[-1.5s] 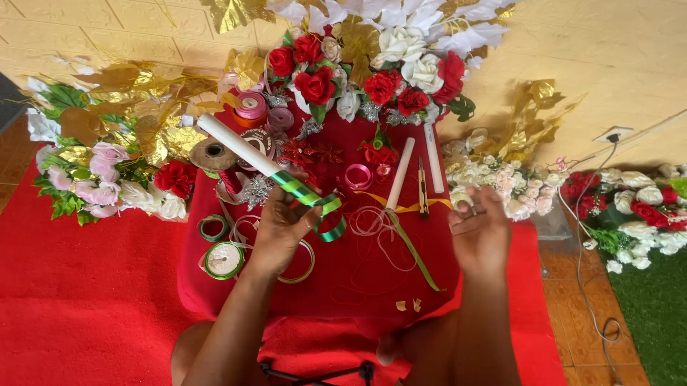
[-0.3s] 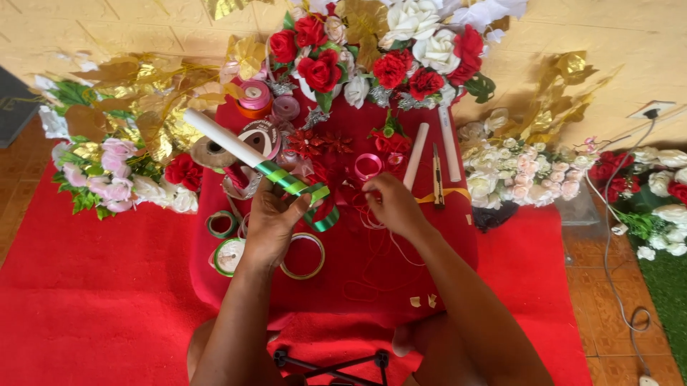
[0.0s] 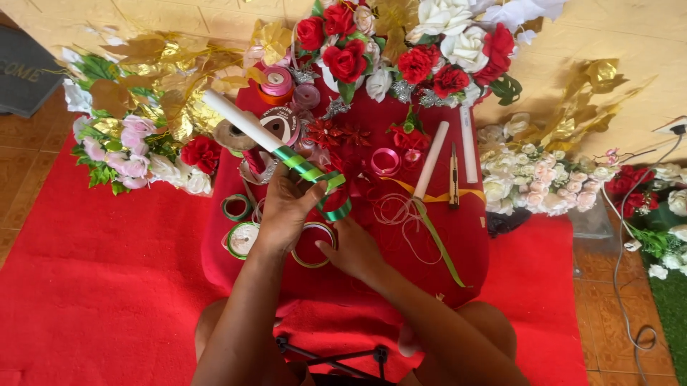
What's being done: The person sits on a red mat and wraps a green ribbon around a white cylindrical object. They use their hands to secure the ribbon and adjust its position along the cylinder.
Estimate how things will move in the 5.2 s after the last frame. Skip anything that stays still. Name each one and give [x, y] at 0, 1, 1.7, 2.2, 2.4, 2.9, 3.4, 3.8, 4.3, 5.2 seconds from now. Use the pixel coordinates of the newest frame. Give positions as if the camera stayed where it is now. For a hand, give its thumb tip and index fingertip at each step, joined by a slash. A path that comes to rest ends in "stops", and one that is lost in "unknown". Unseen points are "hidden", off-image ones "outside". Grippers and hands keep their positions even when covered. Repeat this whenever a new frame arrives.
white cylindrical candle: [268, 142] [371, 189] [369, 225] [371, 237] [371, 231] [368, 241] [377, 253] [360, 200] [375, 215] [372, 221]
green satin ribbon: [315, 176] [379, 244] [354, 275] [344, 287] [347, 278] [338, 291] [344, 302] [354, 253] [358, 256] [355, 259]
yellow tape roll: [315, 244] [417, 211] [393, 258] [386, 273] [384, 261] [382, 286] [395, 305] [383, 229] [380, 235] [376, 241]
left hand: [325, 183]/[308, 156] [380, 265]/[396, 224] [344, 295]/[373, 267] [329, 302]/[366, 276] [334, 293]/[372, 267] [318, 307]/[360, 290] [322, 316]/[370, 306] [347, 271]/[373, 240] [347, 274]/[370, 243] [351, 271]/[366, 245]
right hand: [320, 244]/[327, 225] [425, 201]/[438, 195] [402, 266]/[395, 240] [391, 285]/[384, 259] [391, 273]/[385, 250] [384, 300]/[390, 286] [392, 317]/[409, 310] [396, 243]/[397, 232] [392, 237]/[384, 231] [385, 245]/[379, 243]

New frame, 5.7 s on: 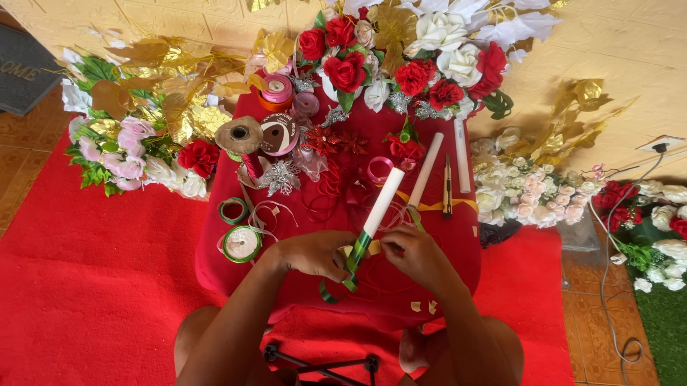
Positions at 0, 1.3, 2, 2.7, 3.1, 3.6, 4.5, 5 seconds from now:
white cylindrical candle: [370, 228] [349, 239] [350, 241] [349, 238] [365, 229] [350, 205] [328, 178] [323, 176]
green satin ribbon: [353, 264] [321, 283] [320, 283] [319, 281] [347, 275] [345, 256] [344, 222] [342, 220]
yellow tape roll: [374, 247] [357, 280] [355, 281] [353, 277] [374, 252] [380, 254] [383, 229] [372, 240]
left hand: [347, 278]/[363, 251] [307, 297]/[344, 281] [306, 296]/[342, 283] [307, 295]/[344, 280] [335, 293]/[371, 266] [337, 278]/[362, 245] [350, 240]/[350, 216] [350, 235]/[346, 212]
right hand: [386, 245]/[380, 244] [364, 297]/[371, 275] [360, 297]/[366, 274] [362, 293]/[363, 275] [387, 243]/[380, 228] [390, 240]/[382, 230] [384, 245]/[384, 217] [368, 257]/[363, 229]

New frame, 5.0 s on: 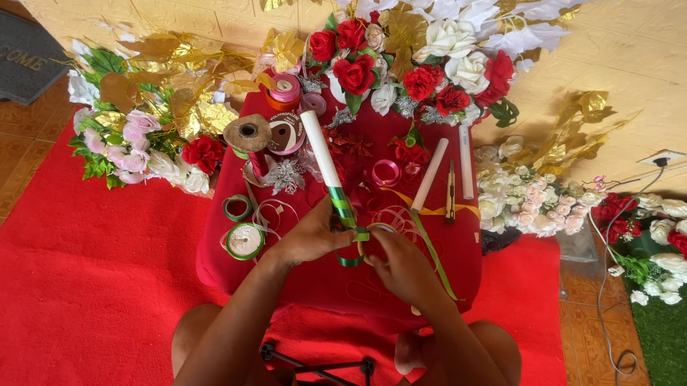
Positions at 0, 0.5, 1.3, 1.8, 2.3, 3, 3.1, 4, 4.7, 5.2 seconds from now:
white cylindrical candle: [331, 176] [354, 195] [335, 265] [318, 283] [324, 293] [311, 292] [308, 293] [310, 293] [311, 300] [314, 298]
green satin ribbon: [348, 220] [359, 237] [353, 322] [343, 338] [344, 349] [339, 337] [337, 337] [343, 338] stops
left hand: [355, 236]/[352, 213] [372, 262]/[368, 235] [357, 335]/[354, 315] [341, 341]/[345, 324] [340, 354]/[348, 335] [338, 330]/[346, 325] [337, 328]/[346, 323] [338, 326]/[349, 309] [340, 334]/[357, 309] [340, 334]/[357, 304]
right hand: [372, 258]/[368, 230] [368, 265]/[371, 252] [362, 327]/[362, 328] [356, 342]/[356, 338] [358, 356]/[362, 350] [356, 348]/[356, 345] stops

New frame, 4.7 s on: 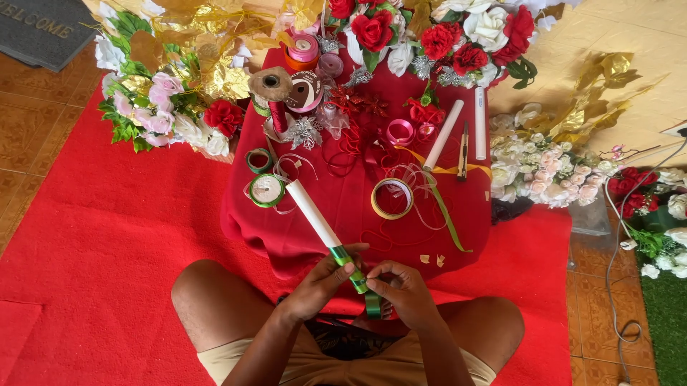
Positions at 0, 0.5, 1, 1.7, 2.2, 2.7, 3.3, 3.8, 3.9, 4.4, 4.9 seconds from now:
white cylindrical candle: [327, 236] [330, 235] [330, 239] [327, 257] [326, 276] [327, 278] [328, 275] [330, 279] stops
green satin ribbon: [357, 277] [358, 277] [361, 279] [378, 294] [379, 303] [386, 304] [383, 280] [383, 270] stops
left hand: [353, 265]/[369, 247] [354, 265]/[369, 243] [357, 273]/[368, 244] [373, 291]/[378, 276] [375, 312]/[359, 295] [380, 307]/[364, 299] [384, 291]/[367, 282] [384, 283]/[370, 276] [386, 284]/[372, 276] [385, 283]/[372, 276] [383, 288]/[367, 279]
right hand: [368, 282]/[368, 281] [369, 281]/[370, 279] [373, 285]/[374, 282] [380, 296]/[378, 292] [383, 303]/[379, 300] [386, 298]/[382, 293] [411, 273]/[418, 253] [390, 284]/[396, 272] [391, 283]/[395, 270] [393, 281]/[396, 273] [393, 282]/[394, 279]

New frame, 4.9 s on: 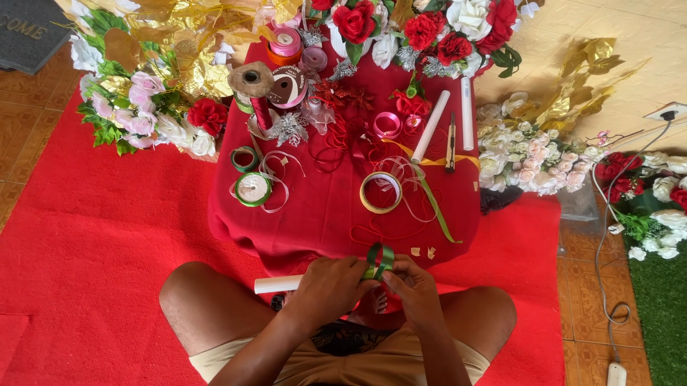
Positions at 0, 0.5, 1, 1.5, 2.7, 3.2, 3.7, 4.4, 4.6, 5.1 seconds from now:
white cylindrical candle: [321, 279] [325, 292] [339, 295] [342, 302] [331, 297] [327, 292] [330, 289] [334, 284] [334, 285] [331, 272]
green satin ribbon: [377, 265] [386, 263] [390, 264] [387, 263] [383, 264] [386, 265] [390, 265] [391, 268] [389, 268] [352, 253]
left hand: [375, 282]/[359, 274] [372, 286]/[377, 274] [375, 284]/[377, 287] [382, 290]/[380, 295] [382, 286]/[369, 280] [386, 283]/[372, 278] [388, 283]/[377, 272] [382, 280]/[396, 275] [376, 284]/[396, 276] [352, 272]/[350, 240]
right hand: [385, 275]/[386, 272] [389, 279]/[389, 276] [397, 284]/[396, 277] [393, 277]/[398, 282] [390, 266]/[389, 267] [394, 268]/[394, 266] [397, 268]/[397, 270] [400, 264]/[403, 268] [400, 263]/[403, 267] [395, 282]/[392, 280]

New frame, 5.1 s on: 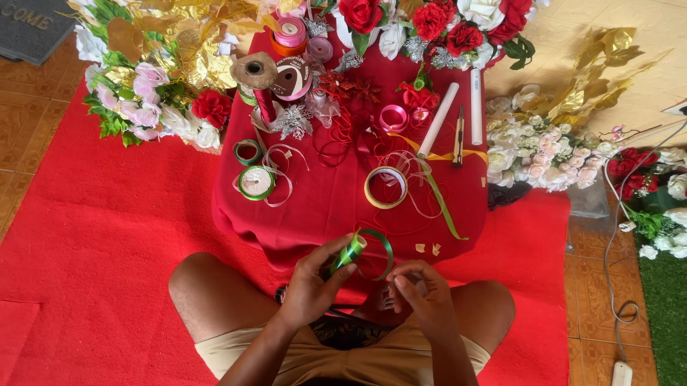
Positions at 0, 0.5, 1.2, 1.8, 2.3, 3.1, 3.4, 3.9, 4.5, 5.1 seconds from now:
white cylindrical candle: [333, 268] [338, 285] [341, 286] [341, 283] [344, 283] [341, 281] [347, 280] [348, 280] [347, 284] [300, 249]
green satin ribbon: [354, 250] [348, 244] [347, 247] [344, 250] [348, 252] [339, 247] [342, 247] [344, 246] [349, 258] [353, 275]
left hand: [354, 269]/[353, 237] [347, 252]/[339, 221] [335, 242]/[336, 224] [348, 257]/[338, 230] [350, 260]/[345, 235] [336, 250]/[331, 228] [326, 242]/[332, 228] [343, 254]/[338, 229] [341, 264]/[344, 237] [353, 283]/[365, 279]
right hand: [398, 279]/[394, 277] [332, 310]/[333, 298] [338, 310]/[333, 297] [338, 308]/[336, 290] [339, 306]/[340, 285] [342, 304]/[341, 288] [348, 303]/[343, 287] [349, 301]/[343, 287] [349, 309]/[345, 294] [365, 301]/[362, 286]

